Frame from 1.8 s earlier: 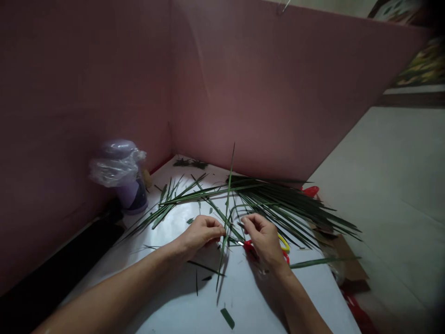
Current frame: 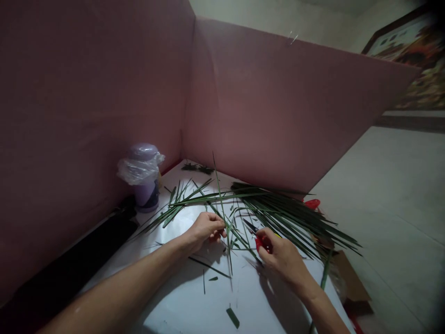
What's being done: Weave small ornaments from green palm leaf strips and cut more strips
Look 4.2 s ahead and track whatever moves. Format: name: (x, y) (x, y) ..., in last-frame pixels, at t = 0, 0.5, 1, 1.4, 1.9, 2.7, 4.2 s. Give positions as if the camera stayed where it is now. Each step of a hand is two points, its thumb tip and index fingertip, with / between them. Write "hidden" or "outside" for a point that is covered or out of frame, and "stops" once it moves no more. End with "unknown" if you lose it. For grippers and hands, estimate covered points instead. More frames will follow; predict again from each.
long green palm leaf strip: (225, 221) (224, 213) stops
small red scissors: (259, 241) (233, 246) (233, 247) (234, 248) (234, 246) stops
right hand: (261, 245)/(255, 239) (238, 250)/(237, 247) (237, 250)/(234, 248) (239, 252)/(235, 248) (239, 251)/(234, 248) (236, 251)/(232, 251) (233, 249)/(231, 249)

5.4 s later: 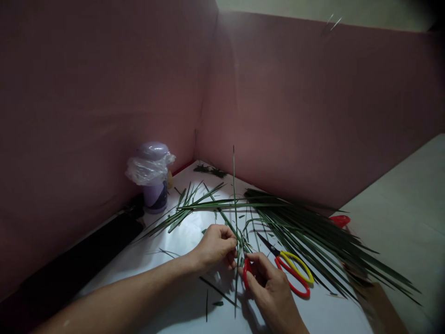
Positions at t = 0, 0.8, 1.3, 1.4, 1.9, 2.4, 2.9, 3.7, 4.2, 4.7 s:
left hand: (239, 243)/(237, 244) (237, 243)/(237, 240) (234, 233)/(233, 236) (234, 233)/(233, 236) (231, 233)/(231, 233) (234, 232)/(231, 234) (235, 233)/(232, 235) (235, 238)/(232, 239) (234, 242)/(234, 242) (233, 244)/(235, 243)

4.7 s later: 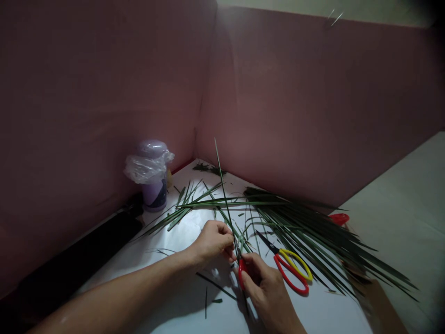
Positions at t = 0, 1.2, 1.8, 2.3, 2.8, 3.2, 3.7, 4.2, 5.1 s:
long green palm leaf strip: (231, 226) (232, 231) (232, 231) (232, 232) (234, 234) stops
left hand: (232, 242)/(233, 240) (234, 230)/(233, 234) (235, 232)/(232, 234) (236, 231)/(233, 235) (237, 234)/(233, 237) (237, 240)/(235, 240) (237, 242)/(237, 243) (236, 243)/(237, 242) (235, 229)/(232, 232)

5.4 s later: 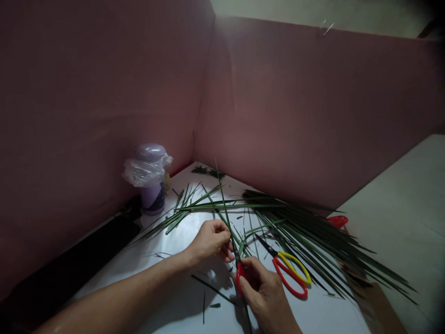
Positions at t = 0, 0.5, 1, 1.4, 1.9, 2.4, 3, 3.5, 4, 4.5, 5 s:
long green palm leaf strip: (232, 239) (233, 242) (234, 243) (235, 245) (236, 247) (236, 247) (236, 247) (234, 247) (235, 248) stops
left hand: (232, 235)/(231, 236) (234, 237)/(232, 238) (235, 242)/(233, 241) (236, 243)/(235, 244) (235, 248)/(235, 250) (233, 251)/(236, 252) (235, 243)/(235, 241) (234, 237)/(232, 241) (234, 241)/(234, 242) (236, 246)/(236, 249) (236, 250)/(238, 252)

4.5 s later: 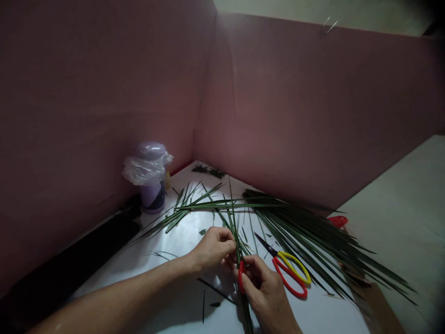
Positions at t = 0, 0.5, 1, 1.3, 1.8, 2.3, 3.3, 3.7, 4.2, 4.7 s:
left hand: (237, 245)/(236, 248) (237, 250)/(238, 252) (237, 253)/(239, 257) (239, 249)/(238, 248) (235, 238)/(234, 241) (235, 242)/(235, 245) (236, 247)/(237, 250) (239, 236)/(234, 242) (237, 237)/(235, 243) (237, 242)/(236, 247)

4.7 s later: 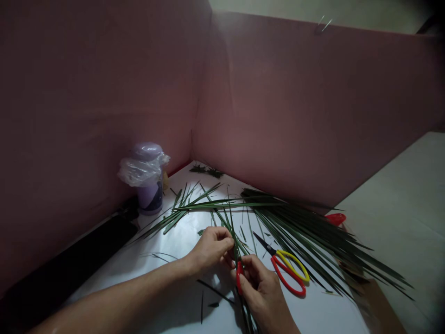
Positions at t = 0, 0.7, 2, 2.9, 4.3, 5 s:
long green palm leaf strip: (235, 250) (236, 250) (241, 257) (242, 258) (234, 250) (234, 251)
left hand: (235, 242)/(234, 247) (235, 249)/(235, 253) (236, 261)/(240, 265) (237, 264)/(241, 269) (236, 233)/(232, 240) (232, 240)/(232, 241)
right hand: (236, 272)/(236, 272) (237, 268)/(237, 270) (240, 264)/(239, 263) (243, 264)/(242, 261) (236, 273)/(235, 272) (234, 275)/(235, 273)

